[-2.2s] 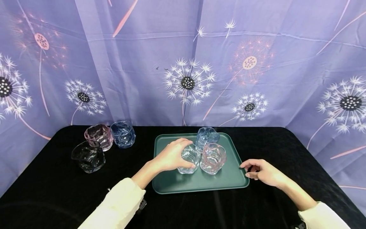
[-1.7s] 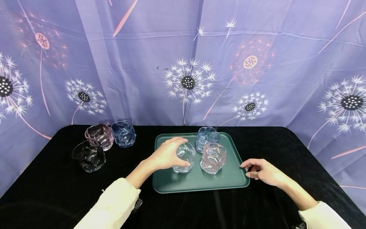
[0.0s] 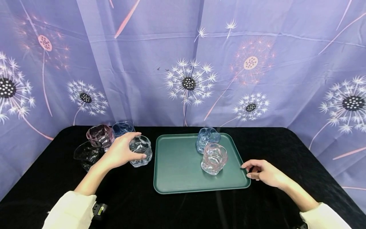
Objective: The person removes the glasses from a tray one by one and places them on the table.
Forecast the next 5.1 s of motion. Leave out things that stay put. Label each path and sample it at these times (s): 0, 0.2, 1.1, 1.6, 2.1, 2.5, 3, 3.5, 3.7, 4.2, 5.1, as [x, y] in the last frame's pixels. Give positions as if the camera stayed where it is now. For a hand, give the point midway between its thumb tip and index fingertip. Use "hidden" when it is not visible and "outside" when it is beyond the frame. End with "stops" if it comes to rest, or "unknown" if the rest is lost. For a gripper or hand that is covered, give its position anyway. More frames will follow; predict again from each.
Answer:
clear faceted glass: [140, 151] [135, 151] [122, 153] stops
left hand: [145, 144] [139, 144] [127, 145] [126, 145] [124, 145] [124, 145] [122, 142] [125, 137] [128, 135] [141, 134] [168, 136]

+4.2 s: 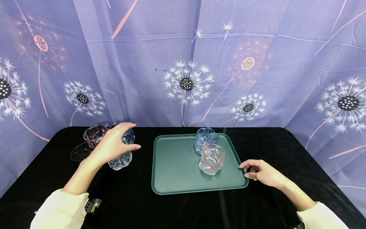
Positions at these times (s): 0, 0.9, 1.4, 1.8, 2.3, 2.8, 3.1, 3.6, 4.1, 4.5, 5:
left hand: [139, 135] [166, 137] [179, 140] [189, 140] [198, 139] [203, 137] [208, 135] [211, 133] stops

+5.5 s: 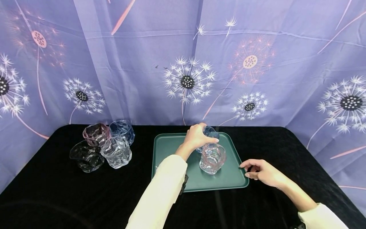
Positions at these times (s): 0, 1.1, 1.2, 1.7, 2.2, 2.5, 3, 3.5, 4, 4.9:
blue faceted glass: [207, 139] [201, 139] [200, 139] [195, 141] [191, 141] [185, 144] [176, 146] [169, 151] [156, 157] [133, 169]
left hand: [213, 132] [207, 132] [205, 132] [200, 135] [196, 135] [190, 138] [182, 140] [175, 144] [162, 150] [139, 161]

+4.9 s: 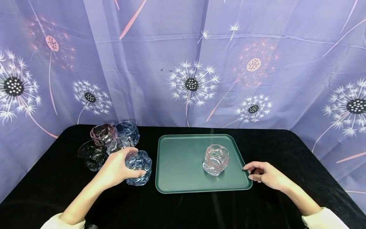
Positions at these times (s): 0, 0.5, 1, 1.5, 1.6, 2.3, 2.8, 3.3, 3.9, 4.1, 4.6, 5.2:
blue faceted glass: [138, 168] [121, 175] [101, 178] [86, 179] [83, 180] [79, 177] stops
left hand: [143, 161] [127, 167] [108, 171] [91, 172] [88, 172] [82, 169] [81, 168] [81, 167] [78, 161] [81, 159] [91, 152] [116, 149]

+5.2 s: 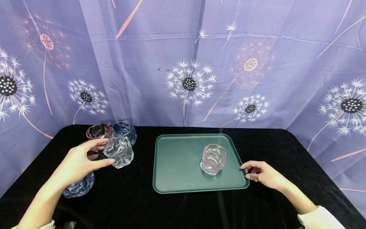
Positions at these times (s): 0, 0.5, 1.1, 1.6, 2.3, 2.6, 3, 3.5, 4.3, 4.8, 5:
left hand: [113, 149] [135, 148] [156, 151] [170, 154] [189, 155] [198, 155] [210, 154] [221, 155] stops

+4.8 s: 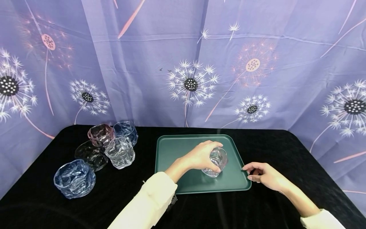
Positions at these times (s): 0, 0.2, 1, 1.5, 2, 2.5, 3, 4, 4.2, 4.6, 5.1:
pink faceted glass: [214, 161] [213, 161] [199, 160] [188, 159] [176, 157] [162, 158] [152, 161] [129, 170] [124, 171] [113, 175] [109, 176]
left hand: [223, 158] [222, 158] [207, 156] [196, 154] [184, 152] [169, 153] [159, 156] [136, 164] [131, 165] [122, 170] [117, 170]

